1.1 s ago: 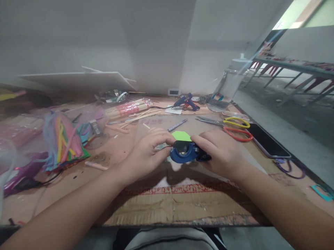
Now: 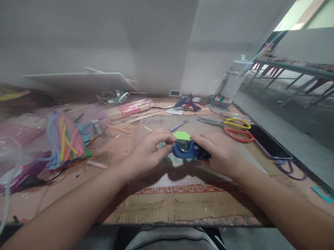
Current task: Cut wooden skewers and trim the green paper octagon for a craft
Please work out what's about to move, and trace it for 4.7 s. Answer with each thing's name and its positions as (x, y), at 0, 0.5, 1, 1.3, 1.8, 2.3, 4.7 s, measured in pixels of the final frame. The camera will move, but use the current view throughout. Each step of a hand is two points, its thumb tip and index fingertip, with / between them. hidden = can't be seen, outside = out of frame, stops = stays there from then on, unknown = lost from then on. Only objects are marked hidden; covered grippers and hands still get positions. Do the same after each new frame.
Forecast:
blue pipe cutter: hidden hidden hidden (194, 154) (193, 154) (207, 130) (215, 135)
scissors with red and yellow handles: (228, 126) (228, 126) (228, 126) (228, 126) (228, 126) (228, 126) (238, 118)
short wooden skewer piece: (167, 144) (166, 145) (167, 145) (168, 146) (167, 146) (174, 145) (161, 123)
left hand: (175, 144)/(177, 149) (175, 146)/(178, 151) (178, 147)/(178, 150) (178, 148)/(180, 152) (175, 146)/(180, 151) (177, 145)/(179, 147) (162, 123)/(163, 127)
right hand: (195, 152)/(190, 140) (194, 154)/(190, 143) (192, 154)/(189, 140) (191, 156)/(188, 142) (191, 157)/(190, 145) (200, 137)/(207, 127) (240, 119)/(234, 111)

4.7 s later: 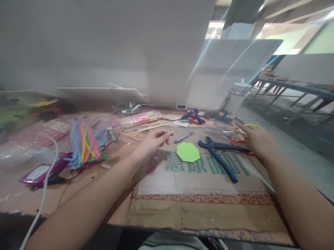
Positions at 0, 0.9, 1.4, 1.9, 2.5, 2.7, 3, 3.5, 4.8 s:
scissors with red and yellow handles: (240, 133) (235, 127) (207, 150) (199, 154) (201, 156) (202, 157) (202, 157) (202, 158) (228, 138)
short wooden skewer piece: (170, 133) (175, 137) (177, 137) (179, 145) hidden hidden hidden hidden (165, 141)
left hand: (172, 134)/(172, 137) (176, 138)/(177, 141) (177, 139)/(178, 142) (178, 148)/(181, 149) (178, 147)/(181, 151) (180, 147)/(178, 158) (179, 148)/(184, 154) (181, 150)/(186, 154) (168, 144)/(169, 146)
right hand: (243, 135)/(237, 127) (245, 118)/(230, 120) (197, 154)/(194, 145) (190, 162)/(191, 149) (190, 164)/(191, 153) (191, 164)/(192, 155) (192, 163)/(193, 157) (188, 165)/(189, 154) (220, 132)/(220, 132)

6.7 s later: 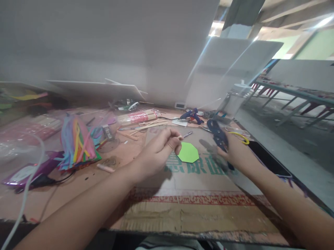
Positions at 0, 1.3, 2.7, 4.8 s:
blue pipe cutter: (219, 137) (202, 161) (219, 146) (200, 141)
short wooden skewer piece: (180, 138) (179, 156) (188, 153) (180, 142)
left hand: (179, 137)/(182, 140) (186, 157)/(192, 160) (187, 152)/(189, 156) (180, 142)/(184, 144)
right hand: (217, 146)/(218, 131) (199, 166)/(195, 152) (205, 151)/(208, 137) unknown

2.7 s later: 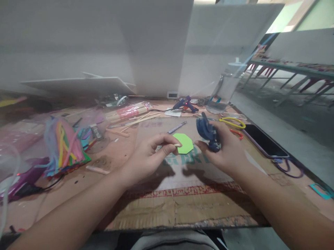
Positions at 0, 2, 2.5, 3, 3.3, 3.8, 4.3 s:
blue pipe cutter: (209, 134) (190, 131) stops
scissors with red and yellow handles: (228, 123) hidden (190, 145) (191, 146) (191, 147) (194, 150) (192, 146)
short wooden skewer piece: (176, 145) (169, 134) hidden hidden hidden (172, 142) hidden
left hand: (175, 144)/(178, 148) (168, 134)/(173, 135) (169, 139)/(173, 140) (167, 141)/(171, 142) (163, 144)/(169, 144) (171, 142)/(174, 144) (166, 139)/(170, 142)

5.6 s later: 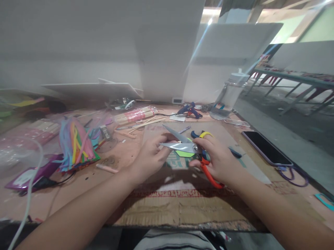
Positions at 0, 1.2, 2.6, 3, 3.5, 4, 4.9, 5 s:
left hand: (173, 144)/(178, 147) (171, 144)/(178, 146) (175, 143)/(179, 143) (170, 146)/(178, 145) (176, 143)/(178, 145) (173, 144)/(178, 145) (176, 138)/(174, 139) (174, 135)/(175, 137)

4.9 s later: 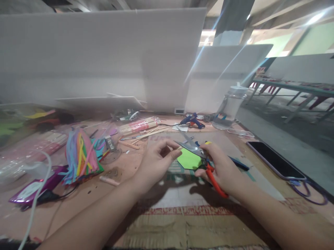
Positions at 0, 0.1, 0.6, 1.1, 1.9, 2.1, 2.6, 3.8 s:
left hand: (181, 150)/(178, 151) (179, 147)/(179, 149) (178, 154)/(184, 154) (174, 156)/(183, 159) (176, 155)/(183, 160) (180, 154)/(185, 160) (178, 154)/(185, 156) (174, 156)/(184, 159)
right hand: (193, 169)/(197, 151) (193, 171)/(197, 152) (193, 174)/(195, 154) (193, 174)/(196, 154) (193, 176)/(195, 158) (194, 174)/(195, 158) (194, 171)/(197, 152) (193, 176)/(195, 154)

